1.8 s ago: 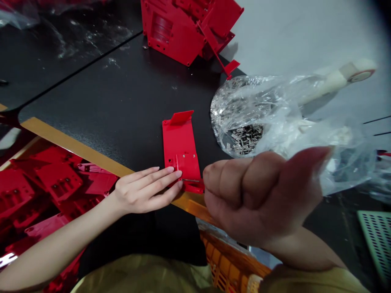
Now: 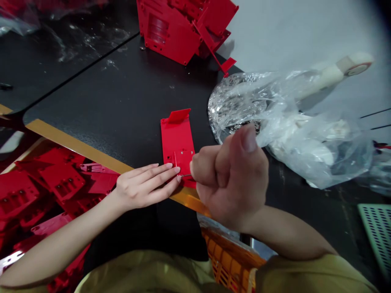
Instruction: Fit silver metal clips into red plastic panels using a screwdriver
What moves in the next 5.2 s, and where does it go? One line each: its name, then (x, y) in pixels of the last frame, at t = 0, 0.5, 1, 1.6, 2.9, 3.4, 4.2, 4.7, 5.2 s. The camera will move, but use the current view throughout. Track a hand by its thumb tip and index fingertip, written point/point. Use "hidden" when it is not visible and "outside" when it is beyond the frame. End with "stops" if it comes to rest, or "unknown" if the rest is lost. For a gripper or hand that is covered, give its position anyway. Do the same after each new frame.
blue-handled screwdriver: (190, 175) (197, 173) (216, 174) (216, 174) (233, 174) (224, 174) (215, 187) hidden hidden
left hand: (170, 180)/(178, 181) (167, 181)/(179, 178) (166, 179)/(180, 177) (168, 178)/(181, 176) (169, 179)/(181, 177) (165, 180)/(180, 175) (167, 191)/(184, 182) (211, 173)/(224, 143) (184, 56)/(184, 35)
right hand: (240, 123)/(226, 187) (284, 104)/(250, 170) (267, 121)/(258, 176) (269, 126)/(258, 181) (239, 139)/(243, 186) (312, 117)/(273, 175) (203, 193)/(193, 183) unknown

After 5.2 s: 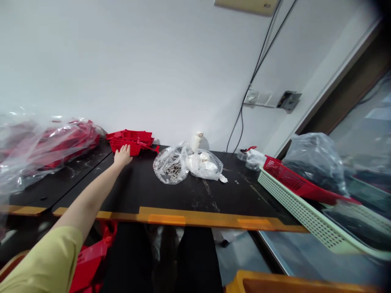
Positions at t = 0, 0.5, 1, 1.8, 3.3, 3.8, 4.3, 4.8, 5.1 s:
blue-handled screwdriver: hidden hidden (178, 188) (180, 183) (180, 183) (180, 183) (186, 187) (194, 186) (194, 186)
red plastic panel: (126, 147) (127, 146) (128, 148) (141, 181) (141, 181) (144, 179) (165, 198) (162, 196) (155, 205)
pile of red plastic panels: (132, 140) (132, 140) (132, 140) (133, 140) (134, 157) stops
left hand: (135, 155)/(133, 150) (134, 149)/(132, 144) (133, 148)/(132, 145) (125, 135)/(123, 133) (117, 142)/(115, 141) (144, 173)/(145, 172) (169, 184)/(166, 186) (155, 200)/(150, 183) (147, 207)/(142, 191)

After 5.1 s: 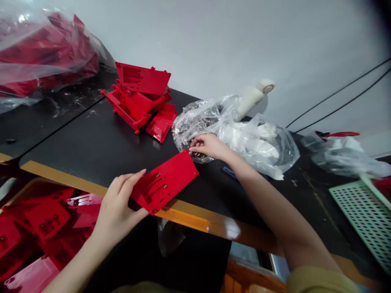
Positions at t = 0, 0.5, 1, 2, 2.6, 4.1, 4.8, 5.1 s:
red plastic panel: (165, 181) (177, 179) (171, 175) (167, 177) (170, 175) (170, 171) (169, 166) (169, 168)
silver metal clip: hidden hidden hidden hidden (188, 142) (186, 169) (166, 171) (163, 188)
left hand: (151, 196)/(147, 171) (169, 204)/(152, 182) (168, 206)/(151, 189) (161, 215)/(151, 192) (165, 205)/(159, 187) (156, 198)/(155, 184) (163, 171)/(163, 174) (159, 189)/(160, 181)
right hand: (190, 149)/(192, 147) (181, 142)/(185, 141) (183, 147)/(185, 146) (186, 145)/(185, 145) (183, 146)/(184, 143) (184, 167)/(182, 168) (168, 175)/(163, 170) (168, 190)/(167, 192)

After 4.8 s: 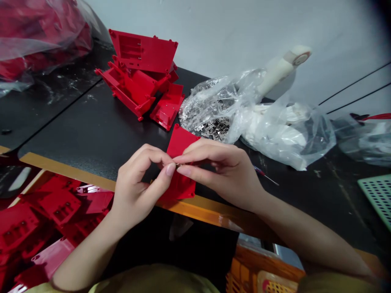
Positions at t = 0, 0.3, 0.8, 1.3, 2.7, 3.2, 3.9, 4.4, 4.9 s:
silver metal clip: (177, 165) (173, 184) (168, 189) (168, 188) (177, 189) stops
silver metal clip: hidden hidden hidden hidden hidden hidden hidden (286, 135) (219, 176)
left hand: (173, 165)/(173, 169) (168, 185)/(169, 175) (166, 201)/(163, 184) (167, 201)/(163, 186) (169, 196)/(171, 191) stops
right hand: (180, 170)/(173, 164) (179, 185)/(177, 187) (172, 190)/(172, 195) (172, 190)/(171, 195) (273, 145)/(272, 144) (264, 135)/(267, 140) (258, 138)/(260, 139) (287, 131)/(289, 131) (220, 181)/(212, 177)

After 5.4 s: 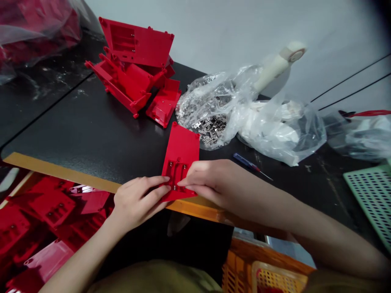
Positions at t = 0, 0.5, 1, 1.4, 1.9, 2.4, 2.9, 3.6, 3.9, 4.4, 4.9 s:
red plastic panel: (181, 160) (180, 159) (180, 158) (180, 159) (181, 159) (181, 158) (180, 159) (179, 160) (179, 160) (179, 161) (193, 158)
silver metal clip: (182, 185) (182, 185) (182, 186) (182, 186) (183, 179) (183, 179) (182, 179) (181, 181) (182, 180) (181, 173) (193, 181)
left hand: (168, 196)/(168, 188) (166, 195)/(168, 188) (167, 195)/(168, 188) (168, 196)/(168, 187) (167, 194)/(168, 188) (168, 195)/(169, 187) (168, 195)/(168, 186) (167, 196)/(169, 187) (168, 196)/(168, 187) (167, 196)/(167, 187) (166, 198)/(172, 201)
right hand: (187, 186)/(180, 194) (195, 206)/(170, 190) (191, 203)/(167, 179) (192, 193)/(187, 187) (191, 175)/(199, 180) (186, 175)/(195, 177) (186, 176)/(188, 175) (185, 178)/(186, 175) (186, 178)/(185, 178) (189, 163)/(195, 169) (201, 164)/(185, 169)

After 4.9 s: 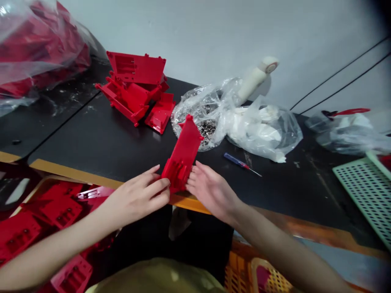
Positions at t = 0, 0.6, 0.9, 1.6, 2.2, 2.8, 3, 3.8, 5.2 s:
red plastic panel: (183, 155) (201, 151) (168, 158) (163, 159) (165, 159) (161, 157) (161, 157) (162, 155) (163, 158)
silver metal clip: (185, 175) (199, 183) (217, 185) (239, 203) (240, 214) (172, 224) (170, 212) (163, 177) hidden
left hand: (162, 189)/(167, 193) (172, 185)/(173, 189) (156, 182)/(155, 176) (151, 183)/(155, 171) (154, 184)/(157, 174) (169, 219)/(171, 236) (164, 214)/(169, 225) (156, 183)/(158, 180) (162, 182)/(160, 181)
right hand: (192, 162)/(179, 166) (201, 168)/(200, 164) (228, 168)/(211, 162) (242, 209)/(236, 199) (241, 214)/(239, 215) (172, 229)/(169, 227) (168, 223)/(165, 212) (168, 177)/(166, 178) (232, 164)/(234, 157)

